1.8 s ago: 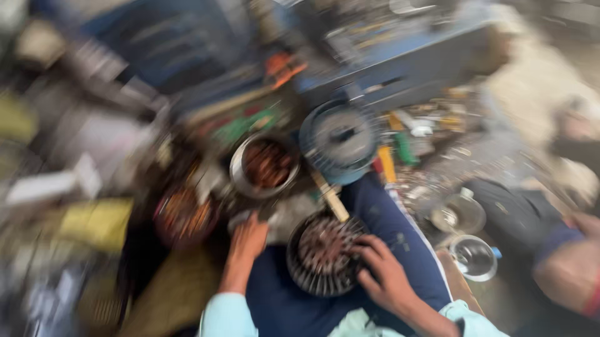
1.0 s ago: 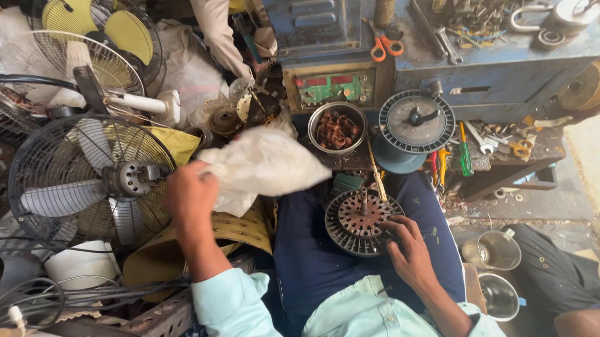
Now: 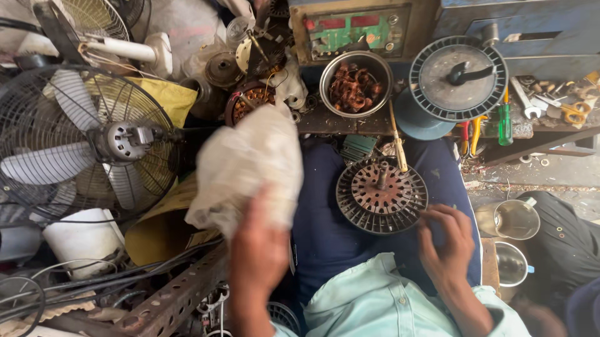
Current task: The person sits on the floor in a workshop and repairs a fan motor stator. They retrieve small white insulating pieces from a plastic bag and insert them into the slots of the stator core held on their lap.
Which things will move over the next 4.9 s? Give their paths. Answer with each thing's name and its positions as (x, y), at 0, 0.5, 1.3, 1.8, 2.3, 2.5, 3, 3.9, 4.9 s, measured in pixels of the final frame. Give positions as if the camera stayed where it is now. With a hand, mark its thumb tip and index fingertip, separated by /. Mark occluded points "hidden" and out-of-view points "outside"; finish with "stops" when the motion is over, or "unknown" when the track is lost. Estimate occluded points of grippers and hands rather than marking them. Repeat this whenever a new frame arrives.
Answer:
translucent white plastic bag: (249, 168) (303, 188) (266, 227) (288, 200) (285, 244) (257, 268) (245, 264) (264, 273) (259, 266)
left hand: (278, 225)/(265, 182) (348, 273)/(356, 264) (284, 271)/(269, 258) (293, 202)/(289, 193) (259, 286)/(257, 272) (241, 324)/(240, 304) (268, 316)/(269, 293) (278, 292)/(279, 291) (291, 284)/(295, 264)
right hand: (425, 221)/(427, 212) (334, 206)/(337, 189) (329, 207)/(316, 211) (320, 224)/(322, 235) (365, 256)/(358, 260) (343, 268)/(337, 251) (286, 265)/(266, 217) (316, 262)/(315, 256) (328, 260)/(324, 256)

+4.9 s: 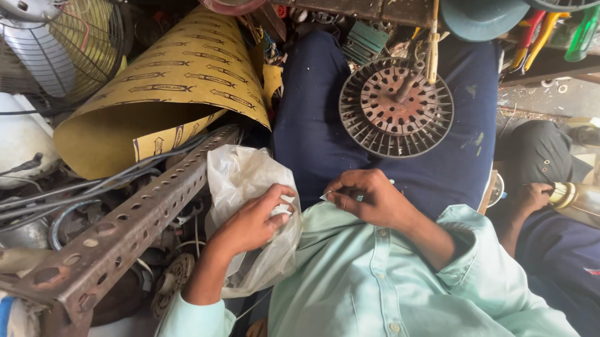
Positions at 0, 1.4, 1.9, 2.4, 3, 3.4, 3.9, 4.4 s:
translucent white plastic bag: (251, 211) (251, 211) (251, 211) (251, 211) (258, 208) (249, 214) (245, 212) (239, 209)
small white insulating piece: (324, 197) (359, 198) (360, 190) (356, 190) (306, 198) (294, 202) (279, 206) (266, 210)
left hand: (285, 219)/(290, 197) (343, 205)/(348, 193) (352, 190)/(350, 185) (350, 196)/(354, 185) (267, 245)/(267, 201) (239, 226)/(236, 202) (249, 249)/(244, 205) (265, 229)/(260, 197)
right hand: (333, 199)/(328, 194) (365, 206)/(361, 190) (358, 200)/(355, 192) (366, 200)/(358, 187) (318, 204)/(315, 195) (281, 260)/(265, 258) (272, 217)/(273, 204) (277, 214)/(273, 208)

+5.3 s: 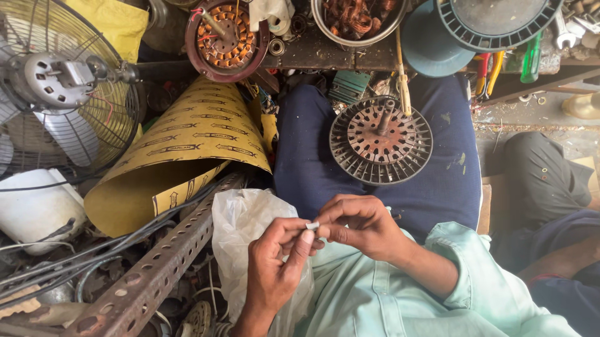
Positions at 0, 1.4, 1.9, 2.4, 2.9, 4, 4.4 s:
small white insulating piece: (312, 226) (315, 237) (320, 238) (332, 244) (329, 234) (324, 227) (376, 152)
left hand: (309, 232)/(308, 226) (307, 233)/(304, 236) (317, 238)/(316, 237) (333, 250)/(326, 244) (329, 240)/(324, 236) (324, 235)/(318, 236) (334, 236)/(332, 230)
right hand: (325, 234)/(318, 225) (324, 247)/(316, 232) (338, 251)/(327, 241) (348, 246)/(336, 236) (340, 238)/(332, 231) (340, 234)/(330, 226) (391, 166)/(383, 158)

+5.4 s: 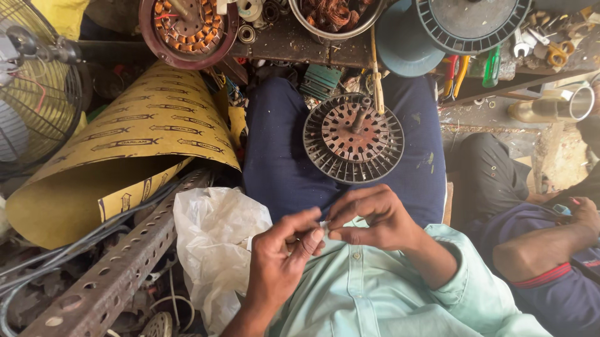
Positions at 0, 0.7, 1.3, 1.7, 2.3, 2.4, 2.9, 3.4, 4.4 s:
small white insulating piece: (324, 227) (326, 223) (380, 148) (381, 157) hidden hidden hidden (382, 148) (377, 159)
left hand: (318, 235)/(317, 217) (326, 232)/(320, 236) (340, 159)/(332, 94) (355, 166)/(346, 97) (375, 169)/(333, 113) (375, 170)/(334, 116) (375, 171)/(333, 114) (382, 166)/(355, 126) (371, 157)/(379, 160)
right hand: (336, 238)/(333, 228) (337, 234)/(333, 224) (389, 153)/(388, 148) (388, 161)/(389, 156) (385, 151)/(387, 143) (385, 153)/(386, 142) (389, 151)/(387, 142) (394, 155)/(389, 146) (386, 172)/(381, 157)

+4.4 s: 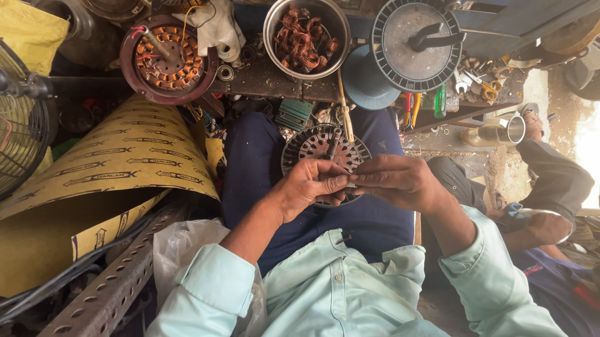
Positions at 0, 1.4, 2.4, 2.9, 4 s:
rusty slotted stator core with shaft: (330, 157) (328, 165) (329, 164) (328, 165) (341, 166)
small white insulating piece: (351, 181) (353, 171) (347, 165) hidden hidden
left hand: (345, 179)/(352, 181) (346, 194)/(317, 135) (346, 193)/(317, 136) (344, 189)/(316, 133) (330, 174)/(313, 128)
right hand: (360, 193)/(353, 178) (363, 175)/(360, 173) (355, 169)/(352, 160) (353, 174)/(352, 169) (337, 185)/(347, 169)

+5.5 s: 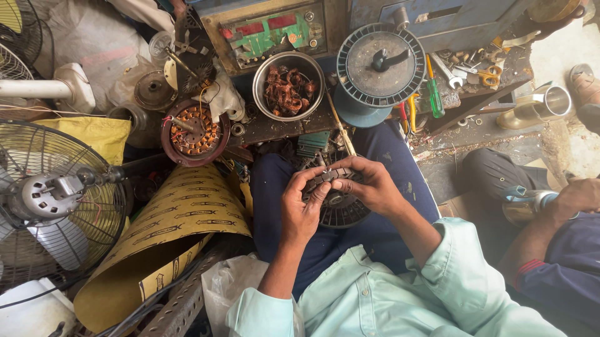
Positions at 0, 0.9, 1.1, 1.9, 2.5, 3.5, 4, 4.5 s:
rusty slotted stator core with shaft: (330, 180) (329, 181) (329, 182) (346, 196) (343, 210) (349, 197) (355, 193) (358, 192)
small white insulating piece: hidden (326, 180) (330, 182) (342, 200) hidden hidden hidden hidden
left hand: (328, 183)/(325, 169) (328, 185)/(325, 173) (331, 188)/(326, 176) (342, 206)/(335, 195) (342, 235)/(342, 230) (353, 221)/(353, 210) (347, 220)/(348, 208) (347, 218)/(347, 208)
right hand: (335, 184)/(329, 170) (335, 186)/(328, 172) (337, 188)/(330, 173) (350, 209)/(348, 192) (359, 229)/(359, 221) (364, 216)/(364, 206) (369, 220)/(362, 209) (371, 220)/(361, 210)

